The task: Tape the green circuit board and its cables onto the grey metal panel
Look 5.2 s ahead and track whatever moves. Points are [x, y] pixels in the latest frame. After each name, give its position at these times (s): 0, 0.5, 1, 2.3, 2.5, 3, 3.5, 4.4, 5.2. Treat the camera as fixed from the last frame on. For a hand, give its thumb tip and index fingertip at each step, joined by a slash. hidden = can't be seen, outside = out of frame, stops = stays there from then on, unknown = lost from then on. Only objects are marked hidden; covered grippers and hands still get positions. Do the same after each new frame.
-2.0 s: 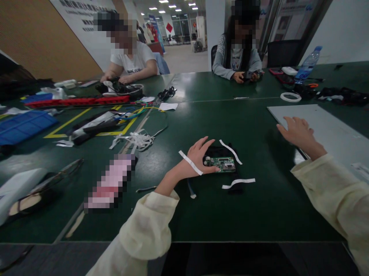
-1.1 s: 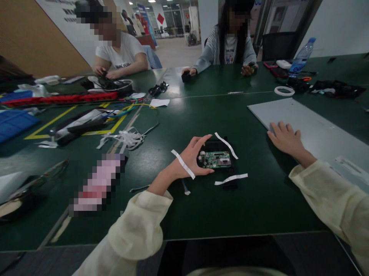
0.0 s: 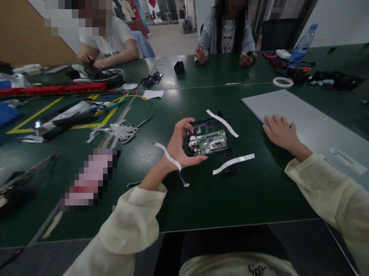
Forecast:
green circuit board in black bracket: [209, 142] [202, 133] [196, 128] [219, 140] [219, 139] [221, 140] [219, 141] [220, 140] [221, 128]
grey metal panel: [313, 133] [298, 139] [250, 149] [228, 144] [224, 138] stops
white tape strip: [168, 156] [161, 152] [154, 149] [190, 148] [190, 148] [203, 136] [205, 137] [206, 138] [194, 129]
white tape strip: [234, 161] [229, 150] [224, 144] [235, 158] [235, 159] [236, 157] [234, 158] [234, 157] [236, 153]
grey cables: [179, 175] [174, 171] [171, 168] [189, 167] [189, 167] [188, 161] [187, 164] [187, 165] [188, 153]
left hand: [206, 160]/[193, 120] [200, 154]/[184, 113] [195, 149]/[179, 108] [217, 155]/[216, 127] [217, 156]/[216, 125] [223, 130]/[226, 121] [224, 132]/[227, 125] [224, 134]/[227, 125] [218, 123]/[220, 110]
right hand: [264, 127]/[267, 119] [245, 139]/[247, 125] [208, 178]/[198, 164] [214, 204]/[209, 200] [214, 202]/[209, 200] [249, 132]/[237, 129] [243, 146]/[231, 138] [244, 145]/[234, 136] [246, 142]/[236, 130]

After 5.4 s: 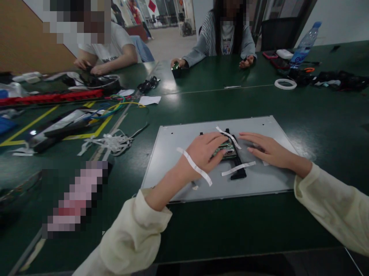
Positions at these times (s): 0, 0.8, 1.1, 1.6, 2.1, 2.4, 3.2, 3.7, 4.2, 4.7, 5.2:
white tape strip: [195, 166] [200, 177] [200, 177] [204, 180] [208, 184] [209, 181] [211, 181] [211, 180] [209, 179] [196, 141] [191, 157]
white tape strip: [238, 167] [237, 167] [239, 166] [242, 164] [241, 167] [239, 165] [238, 167] [232, 171] stops
grey cables: [193, 183] [193, 183] [193, 183] [193, 183] [193, 183] [193, 183] [193, 183] [193, 183] [193, 183] [184, 171] [180, 170]
left hand: [225, 152]/[229, 140] [225, 161]/[231, 154] [225, 161]/[231, 154] [241, 172]/[240, 174] [233, 170]/[227, 177] [231, 167]/[226, 173] [223, 167]/[218, 171] [219, 171]/[216, 174] [220, 171]/[218, 175] [192, 165]/[183, 169] [186, 167]/[178, 173]
right hand: [250, 150]/[239, 139] [244, 165]/[244, 166] [244, 165]/[244, 168] [246, 162]/[248, 169] [245, 162]/[247, 169] [243, 161]/[248, 166] [253, 159]/[254, 158] [247, 187]/[237, 186] [232, 202]/[225, 205] [209, 151]/[205, 152] [199, 166]/[198, 167]

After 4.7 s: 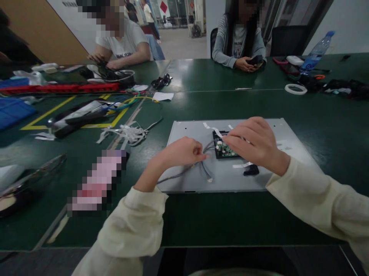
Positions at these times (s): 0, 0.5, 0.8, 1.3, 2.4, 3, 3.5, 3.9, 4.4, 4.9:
white tape strip: [217, 132] [207, 149] [207, 147] [205, 146] [203, 151] [204, 147] [204, 149] [206, 154] stops
left hand: [208, 157]/[198, 160] [201, 158]/[193, 163] [201, 157]/[195, 160] [202, 157]/[195, 158] [200, 157]/[202, 152] [198, 156]/[201, 150] [199, 156]/[205, 147] [201, 154]/[206, 143] [196, 146]/[202, 139] [200, 145]/[210, 138]
right hand: [230, 142]/[226, 143] [215, 157]/[214, 158] [216, 154]/[213, 153] [210, 160]/[208, 159] [211, 159]/[207, 157] [211, 160]/[207, 159] [209, 171]/[205, 162] [204, 206]/[203, 171] [205, 212]/[205, 186] [209, 197]/[204, 184]

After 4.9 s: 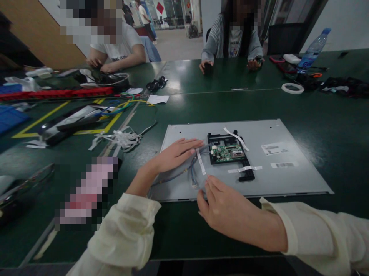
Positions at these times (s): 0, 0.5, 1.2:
green circuit board in black bracket: [227, 150] [227, 150] [258, 134]
grey metal panel: [231, 158] [231, 158] [268, 153]
white tape strip: [201, 161] [201, 161] [228, 132]
white tape strip: [245, 169] [245, 169] [267, 155]
grey cables: [191, 165] [191, 165] [213, 137]
left hand: [194, 151]/[204, 143] [192, 143]/[193, 127] [186, 141]/[188, 131]
right hand: [203, 208]/[198, 193] [199, 208]/[186, 197] [220, 158]/[212, 143]

